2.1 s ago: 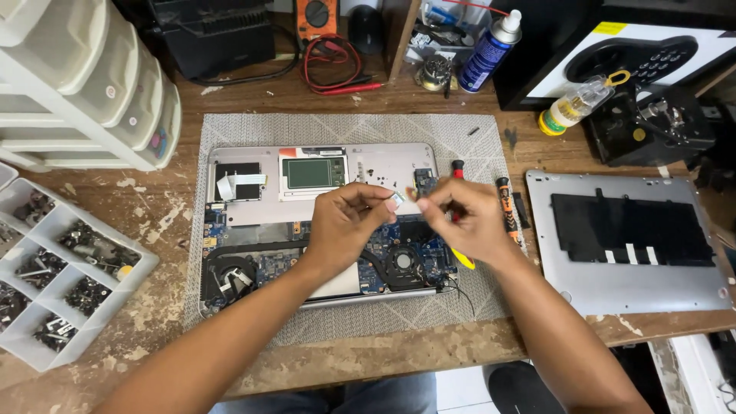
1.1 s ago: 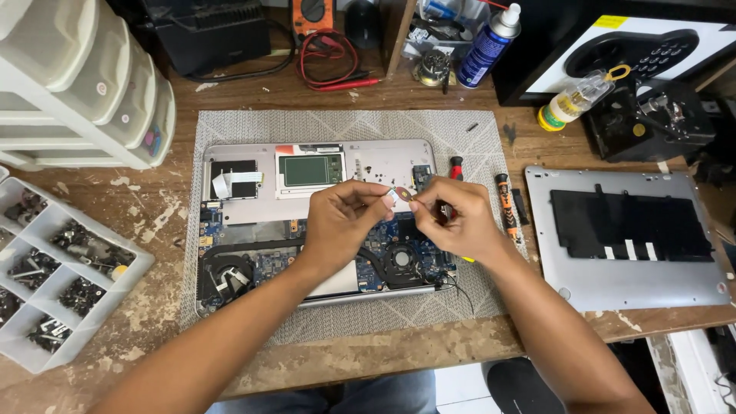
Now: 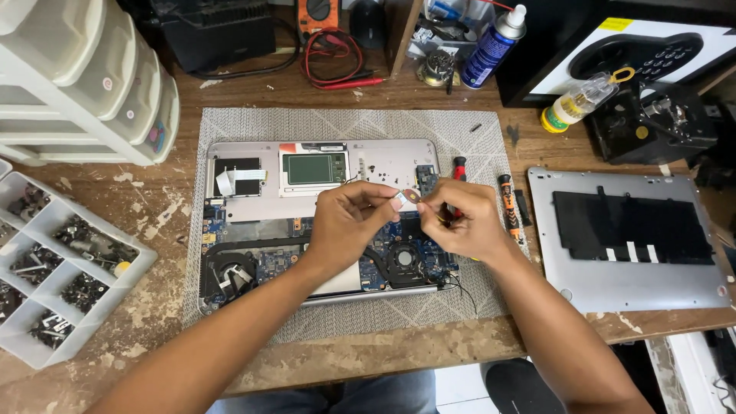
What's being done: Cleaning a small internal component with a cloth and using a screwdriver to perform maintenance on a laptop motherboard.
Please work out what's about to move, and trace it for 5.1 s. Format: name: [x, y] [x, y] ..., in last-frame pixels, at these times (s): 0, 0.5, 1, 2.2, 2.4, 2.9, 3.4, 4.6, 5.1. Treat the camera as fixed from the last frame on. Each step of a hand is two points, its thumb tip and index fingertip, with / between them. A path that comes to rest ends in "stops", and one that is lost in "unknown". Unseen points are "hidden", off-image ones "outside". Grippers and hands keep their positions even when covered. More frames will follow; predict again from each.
right hand: [417, 204]/[425, 218] [424, 196]/[428, 210] [413, 202]/[418, 212] [417, 202]/[423, 215] [416, 200]/[422, 214] [414, 199]/[420, 214] [415, 198]/[418, 210] [418, 201]/[412, 200] [417, 204]/[414, 203]

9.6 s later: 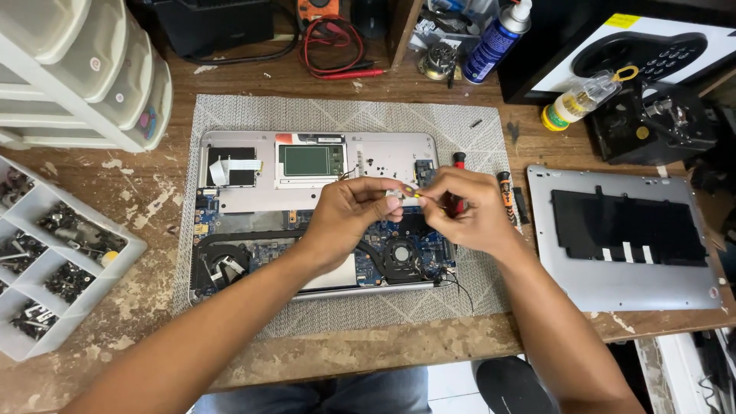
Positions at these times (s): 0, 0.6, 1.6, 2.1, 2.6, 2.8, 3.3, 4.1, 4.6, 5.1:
yellow toothbrush: [442, 212] [440, 215] [433, 233] [421, 234] [424, 227] [420, 236] [419, 234] [439, 205] [441, 200] [445, 206]
left hand: [396, 202]/[398, 185] [398, 202]/[400, 185] [395, 198]/[387, 189] [403, 209]/[396, 194] [398, 203]/[390, 193] [395, 204]/[381, 205] [392, 202]/[368, 215] [393, 200]/[366, 191] [393, 200]/[366, 191] [392, 205]/[374, 194]
right hand: [420, 200]/[417, 202] [416, 201]/[417, 205] [419, 202]/[420, 208] [410, 200]/[410, 205] [413, 192]/[412, 195] [408, 203]/[409, 204] [407, 202]/[408, 204] [415, 195]/[409, 194] [418, 189]/[415, 192] [428, 179]/[424, 179]

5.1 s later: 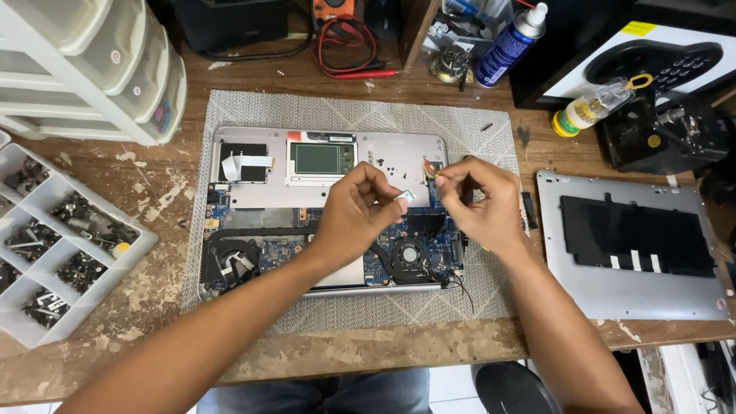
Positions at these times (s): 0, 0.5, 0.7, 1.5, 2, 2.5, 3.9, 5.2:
small green and white circuit module: [406, 197] [402, 200] [390, 189] [403, 194] [404, 189] [402, 185] stops
yellow toothbrush: [455, 207] [446, 202] [444, 201] [450, 196] [442, 213] [438, 218] [439, 219] [445, 213]
left hand: [403, 204]/[385, 193] [399, 204]/[391, 189] [395, 198]/[389, 182] [401, 195]/[396, 186] [398, 191]/[387, 191] [395, 187]/[397, 178] [395, 193]/[397, 186] [394, 190]/[396, 189]
right hand: [439, 179]/[435, 178] [431, 180]/[420, 179] [424, 186]/[415, 181] [426, 185]/[414, 181] [425, 193]/[411, 178] [422, 192]/[410, 184] [424, 192]/[414, 183] [430, 187]/[420, 178]

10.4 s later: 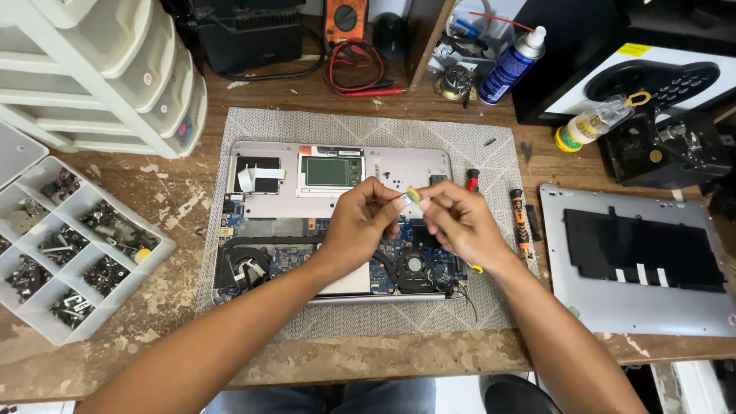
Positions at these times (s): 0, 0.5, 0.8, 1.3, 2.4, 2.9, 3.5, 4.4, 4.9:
small green and white circuit module: [406, 199] [406, 197] [404, 197] [404, 199] [411, 202] [405, 207] [411, 215] [402, 201] [398, 194]
yellow toothbrush: [445, 230] [448, 225] [449, 219] [447, 219] [461, 219] [461, 218] stops
left hand: [400, 206]/[401, 206] [400, 204]/[400, 203] [401, 205]/[400, 205] [400, 205]/[399, 204] [406, 208]/[405, 201] [406, 212]/[394, 169] [413, 224]/[403, 189] [404, 206]/[406, 191] [400, 200]/[394, 193]
right hand: [430, 203]/[418, 196] [431, 205]/[422, 196] [419, 206]/[412, 201] [423, 202]/[411, 197] [455, 190]/[442, 180] [442, 207]/[433, 204] [443, 194]/[436, 188] [449, 195]/[441, 183] [443, 206]/[434, 200]

